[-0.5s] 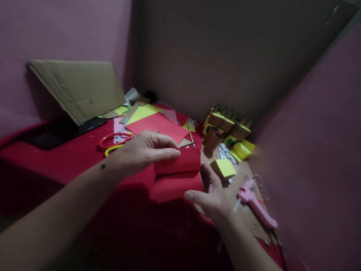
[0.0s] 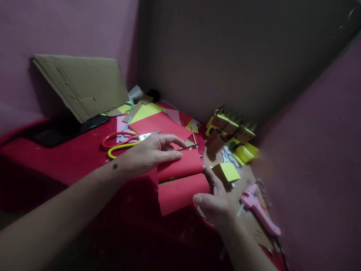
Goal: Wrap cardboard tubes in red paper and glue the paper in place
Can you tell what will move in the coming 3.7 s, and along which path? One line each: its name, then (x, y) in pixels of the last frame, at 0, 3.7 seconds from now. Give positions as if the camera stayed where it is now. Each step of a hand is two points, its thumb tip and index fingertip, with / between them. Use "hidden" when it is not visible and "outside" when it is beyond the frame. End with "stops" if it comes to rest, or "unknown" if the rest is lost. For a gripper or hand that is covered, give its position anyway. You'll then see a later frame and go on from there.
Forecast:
cardboard tube wrapped in red paper: (182, 191) (188, 181)
right hand: (193, 197)/(194, 171) (198, 181)/(197, 165)

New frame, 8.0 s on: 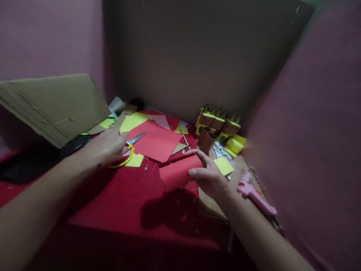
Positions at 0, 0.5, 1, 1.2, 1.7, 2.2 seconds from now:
cardboard tube wrapped in red paper: (180, 172) (199, 171) (198, 170) (196, 170) (196, 168) (195, 171)
left hand: (143, 140)/(139, 139) (191, 168)/(192, 157) (185, 169)/(197, 161) (181, 169)/(194, 162) (186, 176)/(187, 153) (186, 174)/(186, 158)
right hand: (188, 173)/(188, 156) (207, 178)/(211, 159) (204, 181)/(211, 162) (202, 179)/(208, 162) (203, 180)/(209, 163) (207, 175)/(206, 158)

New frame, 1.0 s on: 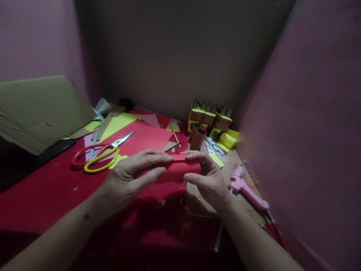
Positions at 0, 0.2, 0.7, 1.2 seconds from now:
left hand: (163, 169)/(174, 160) (160, 170)/(172, 161) (164, 176)/(166, 152) (164, 175)/(166, 158)

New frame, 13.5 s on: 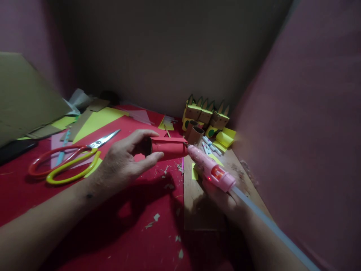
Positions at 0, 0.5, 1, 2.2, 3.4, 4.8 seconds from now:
cardboard tube wrapped in red paper: (169, 148) (170, 147) (168, 144) (177, 163) (177, 166) (173, 175)
pink hot glue gun: hidden (214, 168) hidden (246, 190) stops
left hand: (162, 151)/(161, 137) (161, 151)/(161, 136) (161, 148)/(158, 135) (166, 162)/(171, 149) (170, 159)/(171, 155) (165, 169)/(165, 174)

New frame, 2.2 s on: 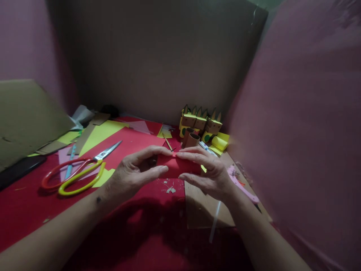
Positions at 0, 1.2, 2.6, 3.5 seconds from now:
cardboard tube wrapped in red paper: (178, 166) (178, 170) (174, 178) (172, 170)
left hand: (168, 166)/(172, 155) (171, 164)/(172, 160) (168, 173)/(168, 178) (167, 164)/(168, 167)
right hand: (179, 178)/(175, 156) (177, 172)/(178, 160) (170, 179)/(167, 176) (178, 175)/(173, 161)

